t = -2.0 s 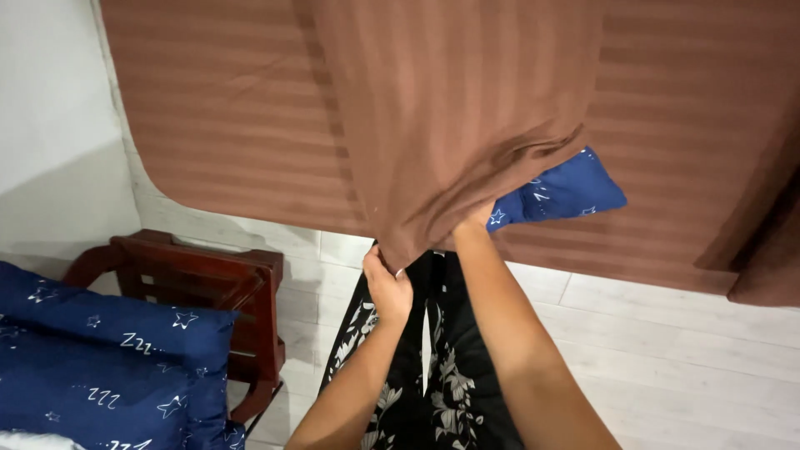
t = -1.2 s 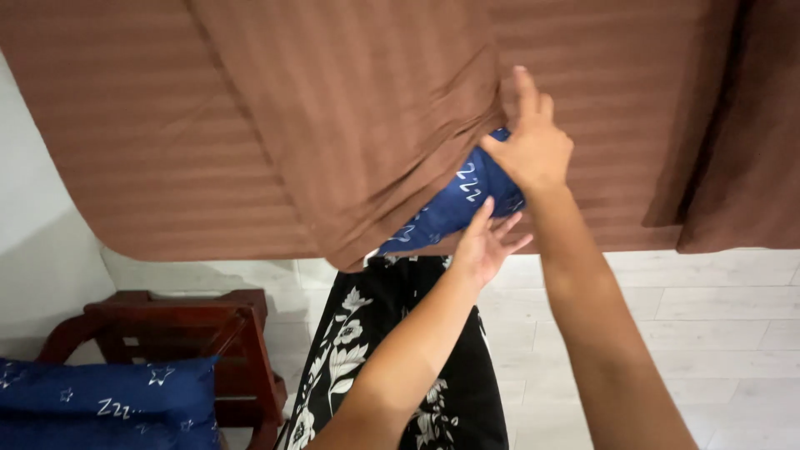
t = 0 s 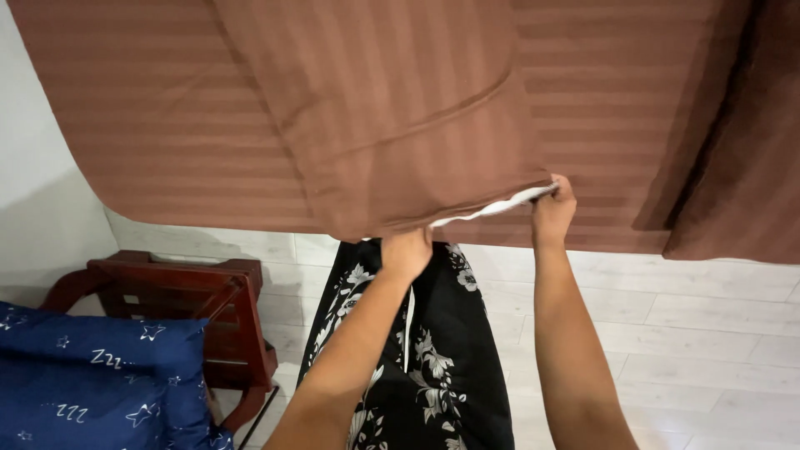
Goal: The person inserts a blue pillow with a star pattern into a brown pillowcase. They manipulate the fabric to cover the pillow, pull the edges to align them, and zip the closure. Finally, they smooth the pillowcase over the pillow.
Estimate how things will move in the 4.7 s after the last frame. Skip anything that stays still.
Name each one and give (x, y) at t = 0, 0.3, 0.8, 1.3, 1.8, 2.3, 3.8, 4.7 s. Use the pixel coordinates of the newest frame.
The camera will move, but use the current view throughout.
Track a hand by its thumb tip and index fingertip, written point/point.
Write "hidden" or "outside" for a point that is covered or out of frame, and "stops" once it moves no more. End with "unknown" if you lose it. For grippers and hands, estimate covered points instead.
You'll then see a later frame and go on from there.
brown striped pillowcase: (388, 106) (392, 101) (415, 108) (435, 89) (553, 193) (578, 312) (568, 266) (578, 280)
blue star-patterned pillow: hidden hidden hidden hidden (752, 362) outside (675, 387) (689, 398)
left hand: (430, 229)/(420, 238) (419, 189)/(409, 171) (375, 249)/(386, 227) (459, 340)/(447, 333) outside outside (566, 399)/(569, 406) (596, 441)/(605, 448)
right hand: (546, 184)/(547, 177) (570, 203)/(567, 193) (577, 186)/(580, 192) (484, 283)/(491, 252) (643, 328)/(657, 299) (652, 354)/(655, 342) (597, 379)/(581, 368) (598, 359)/(569, 359)

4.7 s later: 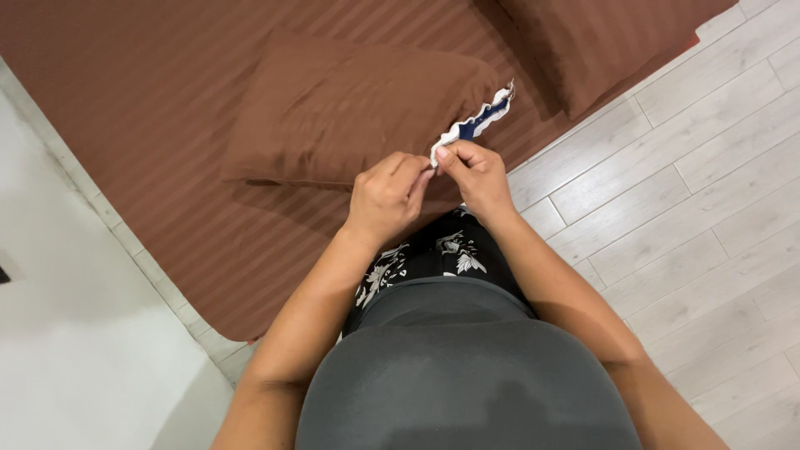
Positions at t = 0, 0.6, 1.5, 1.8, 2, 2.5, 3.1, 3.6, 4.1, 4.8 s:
brown striped pillowcase: (356, 110) (362, 104) (358, 107) (353, 108) (349, 109) (340, 105) (322, 115) (312, 122) (348, 140) (359, 128)
blue star-patterned pillow: (472, 126) (478, 126) (470, 128) (467, 121) (471, 102) (448, 95) (424, 102) hidden hidden hidden
left hand: (431, 173)/(426, 169) (421, 165)/(418, 160) (406, 170)/(404, 164) (385, 175)/(383, 172) (342, 173)/(341, 172) (277, 177)/(275, 175) (352, 172)/(347, 178) (319, 202)/(315, 204) (412, 231)/(409, 229) (254, 157)/(276, 182)
right hand: (440, 151)/(439, 167) (435, 148)/(434, 165) (429, 150)/(427, 164) (431, 147)/(432, 161) (443, 134)/(442, 147) (408, 127)/(411, 139) (379, 145)/(386, 148) (447, 83)/(463, 89) (520, 77)/(513, 91) (485, 130)/(490, 134)

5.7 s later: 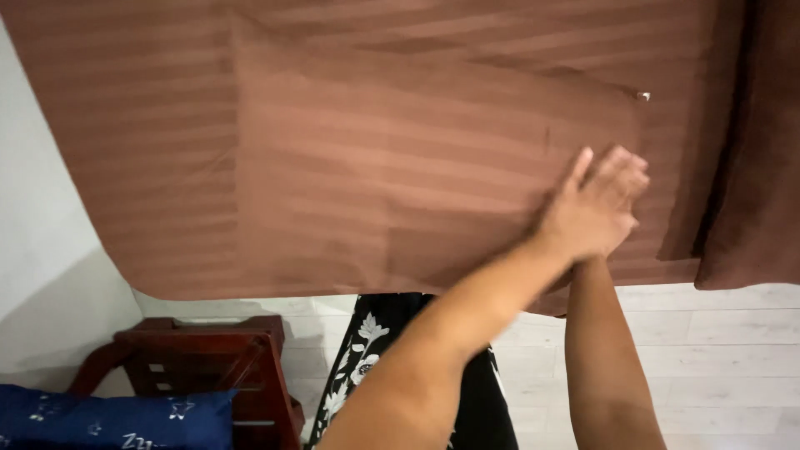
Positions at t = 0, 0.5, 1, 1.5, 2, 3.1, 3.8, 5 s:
brown striped pillowcase: (431, 175) (439, 171) (440, 171) (446, 173) (430, 161) (437, 170) (423, 180) (406, 170)
left hand: (642, 217)/(650, 167) (248, 118)/(235, 112) (323, 109)/(287, 93) (338, 82)/(323, 51) (524, 223)/(529, 182) (221, 228)/(238, 215) (444, 208)/(412, 172) (341, 115)/(318, 77)
right hand: (625, 181)/(609, 182) (611, 168)/(649, 153) (580, 153)/(630, 137) (588, 150)/(640, 135) (584, 144)/(637, 129) (652, 237)/(630, 233) (536, 205)/(577, 179) (554, 98)/(584, 64)

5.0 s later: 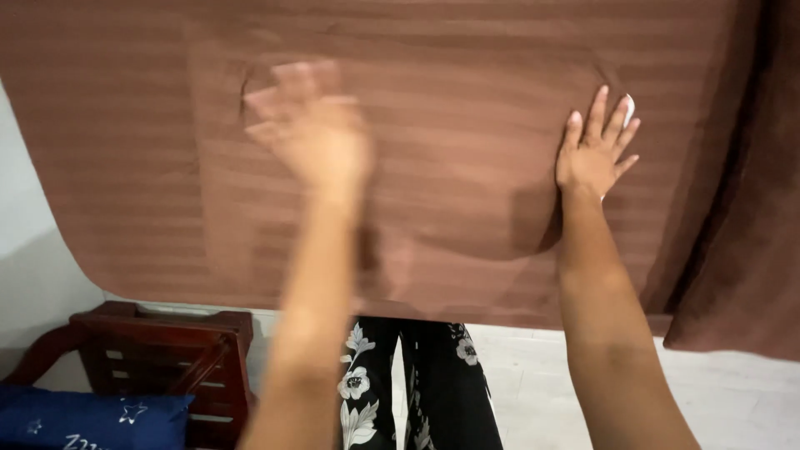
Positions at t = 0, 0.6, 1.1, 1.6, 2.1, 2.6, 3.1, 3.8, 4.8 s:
brown striped pillowcase: (419, 169) (410, 165) (411, 167) (425, 177) (415, 175) (411, 187) (414, 186) (432, 183) (450, 217)
left hand: (364, 106)/(345, 64) (316, 73)/(306, 42) (541, 178)/(541, 136) (264, 177)/(236, 152) (284, 177)/(250, 154) (430, 241)/(433, 215) (322, 244)/(292, 216) (242, 140)/(212, 145) (425, 255)/(389, 223)
right hand: (568, 117)/(599, 89) (572, 112)/(603, 86) (577, 107)/(609, 81) (456, 168)/(514, 143) (557, 230)/(591, 209) (567, 229)/(602, 215) (572, 224)/(605, 210) (605, 192)/(615, 188) (595, 308)/(584, 309)

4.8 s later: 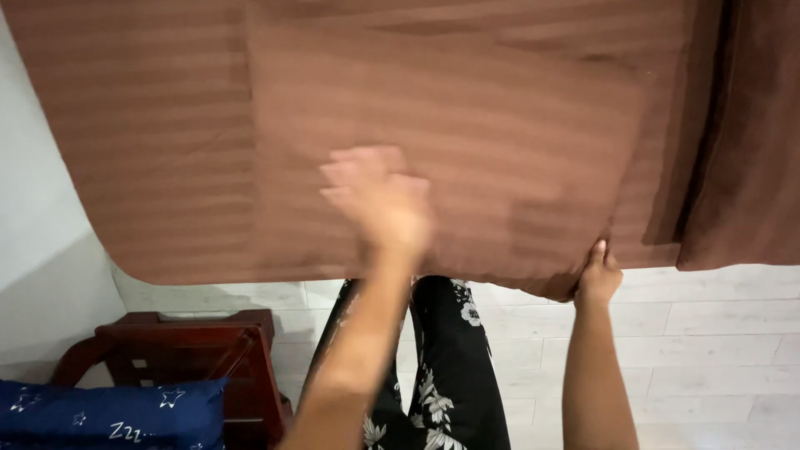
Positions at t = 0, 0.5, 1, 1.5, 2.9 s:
brown striped pillowcase: (440, 156) (444, 158) (436, 139) (452, 164) outside
left hand: (415, 184)/(375, 153) (337, 127)/(319, 92) (300, 122)/(275, 92) (315, 182)/(327, 180) (738, 131)/(791, 85)
right hand: (597, 240)/(586, 246) (600, 238)/(611, 245) (532, 120)/(572, 90) (607, 171)/(605, 181) (711, 188)/(773, 178)

